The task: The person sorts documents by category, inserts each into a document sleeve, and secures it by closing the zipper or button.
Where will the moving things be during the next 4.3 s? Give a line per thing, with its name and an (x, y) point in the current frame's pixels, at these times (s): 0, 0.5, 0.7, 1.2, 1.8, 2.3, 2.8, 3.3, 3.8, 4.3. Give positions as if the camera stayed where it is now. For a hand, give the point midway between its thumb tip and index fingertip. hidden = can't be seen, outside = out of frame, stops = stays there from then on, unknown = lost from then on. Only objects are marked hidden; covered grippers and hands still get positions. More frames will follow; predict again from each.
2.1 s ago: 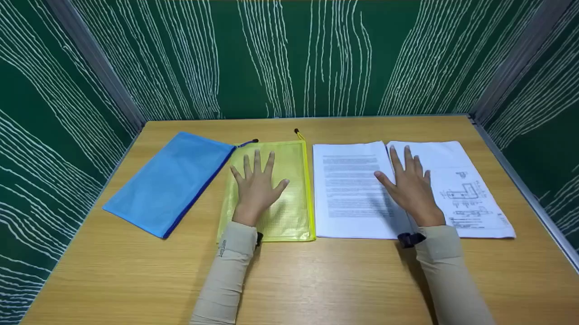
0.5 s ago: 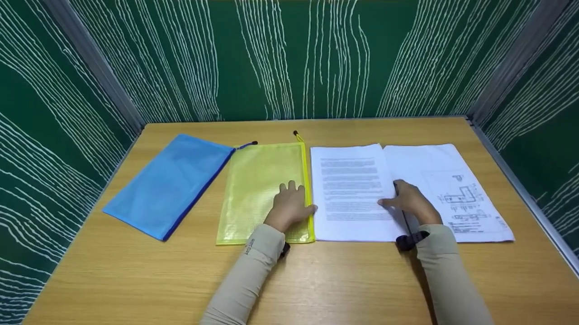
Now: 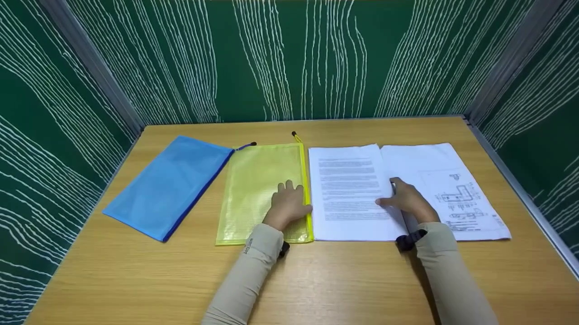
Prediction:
white printed text document: (353, 191) (353, 191) (352, 191) (353, 191) (358, 186) (365, 183) stops
right hand: (395, 189) (395, 189) (395, 188) (399, 183) (408, 183) (416, 181) stops

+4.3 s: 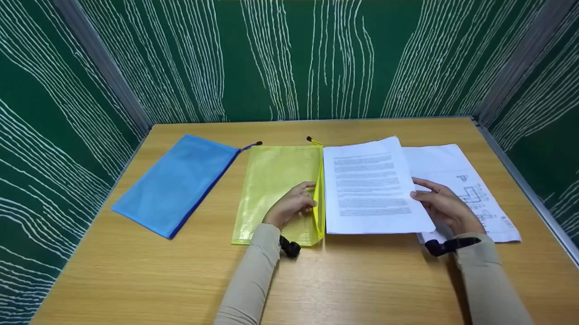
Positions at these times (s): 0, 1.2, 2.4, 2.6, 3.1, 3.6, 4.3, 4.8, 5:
white printed text document: (370, 187) (369, 186) (364, 184) (363, 185) (362, 185) (359, 187) (351, 190) (345, 190) (344, 191)
right hand: (422, 185) (420, 182) (414, 176) (413, 177) (412, 177) (408, 180) (401, 184) (395, 185) (393, 186)

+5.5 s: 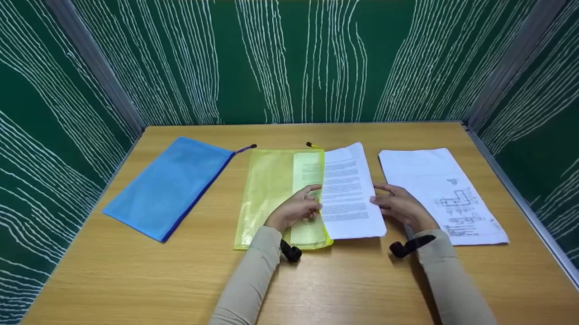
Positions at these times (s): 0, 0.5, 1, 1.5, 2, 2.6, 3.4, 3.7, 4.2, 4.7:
white printed text document: (333, 193) (327, 193) (321, 194) (321, 194) (318, 194) (312, 194) (306, 195) (307, 196) (305, 195) (301, 195)
right hand: (382, 189) (375, 190) (370, 191) (371, 190) (369, 191) (363, 192) (357, 193) (357, 194) (355, 194) (350, 193)

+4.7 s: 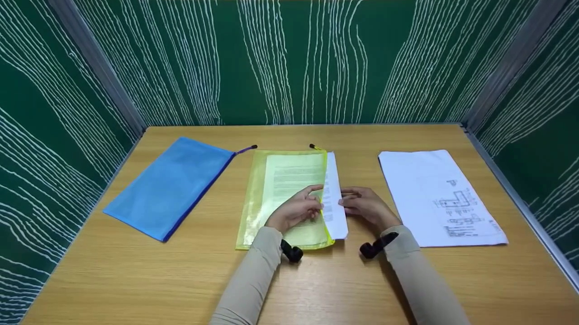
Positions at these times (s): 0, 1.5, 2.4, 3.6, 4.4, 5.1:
white printed text document: (301, 196) (293, 197) stops
right hand: (350, 194) (341, 195) (337, 195) (336, 197) (343, 197) (349, 192)

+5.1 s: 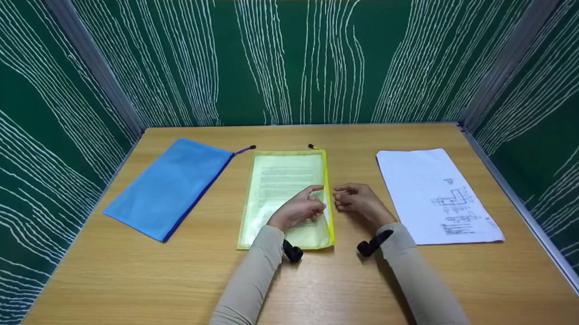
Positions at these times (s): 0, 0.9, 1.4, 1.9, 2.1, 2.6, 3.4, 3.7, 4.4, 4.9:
yellow translucent zipper sleeve: (287, 198) (288, 198) (288, 198) (288, 198) hidden hidden hidden (291, 207) (291, 211) (291, 212)
white printed text document: (289, 198) (288, 199) (288, 199) (288, 199) hidden hidden hidden (291, 208) (291, 212) hidden
left hand: (337, 194) (326, 178) (326, 171) unknown
right hand: (348, 191) (355, 178) (356, 165) (350, 162) (349, 162) (348, 160) (344, 157) stops

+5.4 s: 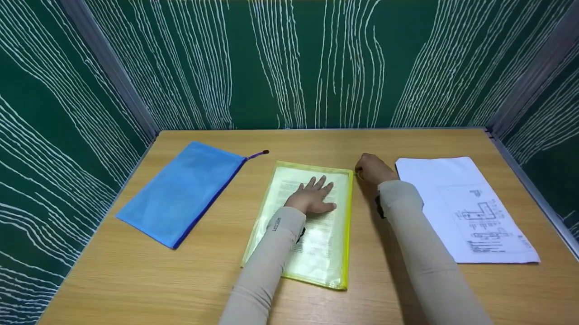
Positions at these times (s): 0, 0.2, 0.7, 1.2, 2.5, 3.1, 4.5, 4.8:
right hand: (372, 172) (374, 172) (375, 169) (376, 173) (374, 179) (374, 179) (370, 184) (371, 185)

